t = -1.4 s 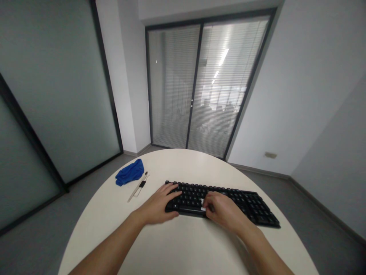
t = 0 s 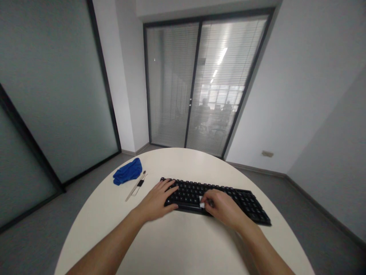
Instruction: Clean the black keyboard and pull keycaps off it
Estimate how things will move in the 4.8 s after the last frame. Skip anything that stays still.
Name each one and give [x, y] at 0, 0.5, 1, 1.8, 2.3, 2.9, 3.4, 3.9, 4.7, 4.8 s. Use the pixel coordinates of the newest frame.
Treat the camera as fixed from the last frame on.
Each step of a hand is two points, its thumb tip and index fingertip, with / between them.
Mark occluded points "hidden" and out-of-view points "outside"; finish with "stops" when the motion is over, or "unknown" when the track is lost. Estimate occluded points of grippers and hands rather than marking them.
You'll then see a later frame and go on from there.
white cleaning wipe: [202, 202] [201, 206] [196, 198] [194, 208] [199, 203] [197, 193] [198, 207] [200, 211] [190, 200] [191, 189]
left hand: [176, 207]/[179, 187] [173, 200]/[177, 187] stops
right hand: [209, 205]/[202, 205] [208, 205]/[200, 206] [201, 201]/[195, 202] [202, 210]/[191, 214] [207, 203]/[198, 203] [206, 201]/[194, 193] [208, 213]/[197, 217] [210, 213]/[198, 214] [201, 205]/[187, 199] [201, 199]/[190, 187]

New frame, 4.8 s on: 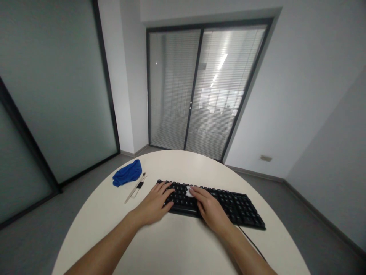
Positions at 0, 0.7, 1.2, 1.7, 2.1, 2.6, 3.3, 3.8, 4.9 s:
black keyboard: [208, 203] [208, 203] [207, 203] [207, 204] [207, 203] [201, 201] stops
white cleaning wipe: [190, 192] [191, 190] [198, 188] [199, 190] [201, 193] [197, 192] [196, 209] [191, 210] [180, 205]
right hand: [200, 202]/[189, 190] [190, 197]/[189, 186] [205, 193]/[199, 185] [206, 196]/[200, 188] [208, 201]/[199, 192] [200, 203]/[193, 191] [204, 213]/[193, 215] [199, 214]/[189, 215] [186, 214]/[176, 205]

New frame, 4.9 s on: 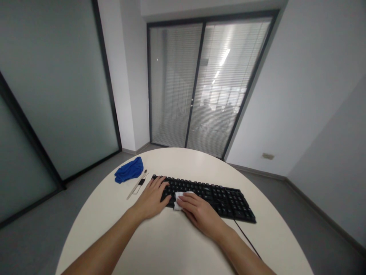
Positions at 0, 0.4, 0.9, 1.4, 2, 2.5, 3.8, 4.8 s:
white cleaning wipe: [180, 200] [182, 201] [181, 201] [194, 195] [187, 198] [203, 203] [201, 189] [198, 192]
right hand: [185, 209]/[175, 201] [189, 208]/[180, 204] [187, 210]/[177, 204] [200, 198]/[192, 194] [193, 205]/[181, 198] [211, 204]/[201, 205] [215, 202]/[199, 190] [200, 194]/[193, 188]

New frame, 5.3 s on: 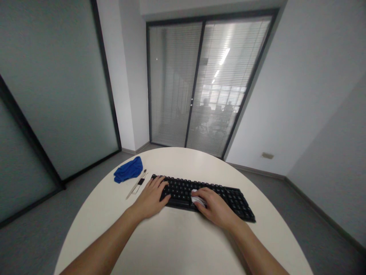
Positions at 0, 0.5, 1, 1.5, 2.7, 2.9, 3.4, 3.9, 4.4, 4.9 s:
white cleaning wipe: [197, 199] [192, 203] [196, 206] [199, 197] [199, 210] [202, 211] [209, 208] [217, 216] [208, 204] [205, 201]
right hand: [197, 201]/[191, 195] [192, 210]/[184, 203] [202, 212]/[191, 211] [205, 202]/[195, 197] [201, 208]/[194, 208] [206, 210]/[198, 209] [213, 205]/[204, 204] [219, 212]/[214, 211] [212, 202]/[205, 202] [208, 196]/[202, 197]

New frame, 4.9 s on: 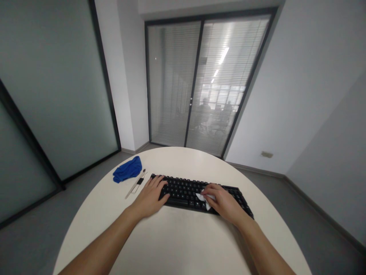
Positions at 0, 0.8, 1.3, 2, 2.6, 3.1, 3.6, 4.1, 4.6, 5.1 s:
white cleaning wipe: [204, 199] [207, 195] [205, 190] [204, 188] [200, 187] [195, 185] [191, 188] [192, 198] [209, 185] [209, 187]
left hand: [167, 194]/[168, 185] [167, 194]/[168, 184] [168, 194]/[168, 185] [168, 194]/[168, 185] [168, 194]/[168, 184] [168, 195]/[168, 184] [170, 197]/[169, 184] [170, 197]/[168, 184] [171, 197]/[169, 184] [176, 204]/[178, 186]
right hand: [207, 195]/[201, 196] [210, 192]/[208, 192] [208, 190]/[205, 189] [210, 189]/[204, 185] [205, 185]/[201, 182] [202, 187]/[196, 182] [196, 191]/[192, 189] [202, 200]/[193, 199] [216, 189]/[209, 185] [217, 193]/[210, 189]

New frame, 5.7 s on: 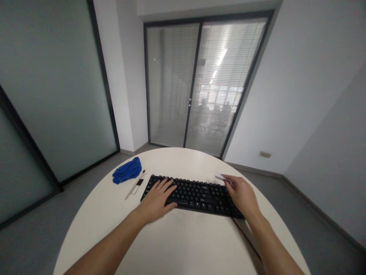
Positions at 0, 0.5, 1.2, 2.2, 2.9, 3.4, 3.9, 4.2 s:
black keyboard: [197, 196] [197, 196] [197, 197] [193, 197] [188, 196] stops
white cleaning wipe: [221, 178] [209, 184] [212, 185] [211, 193] [213, 181] [211, 190] [214, 197] [212, 197]
right hand: [226, 181]/[222, 177] [216, 188]/[211, 184] [220, 191]/[214, 187] [220, 201]/[211, 199] [220, 187]/[213, 182] [220, 195]/[211, 190] [225, 203]/[213, 199] [223, 202]/[211, 199]

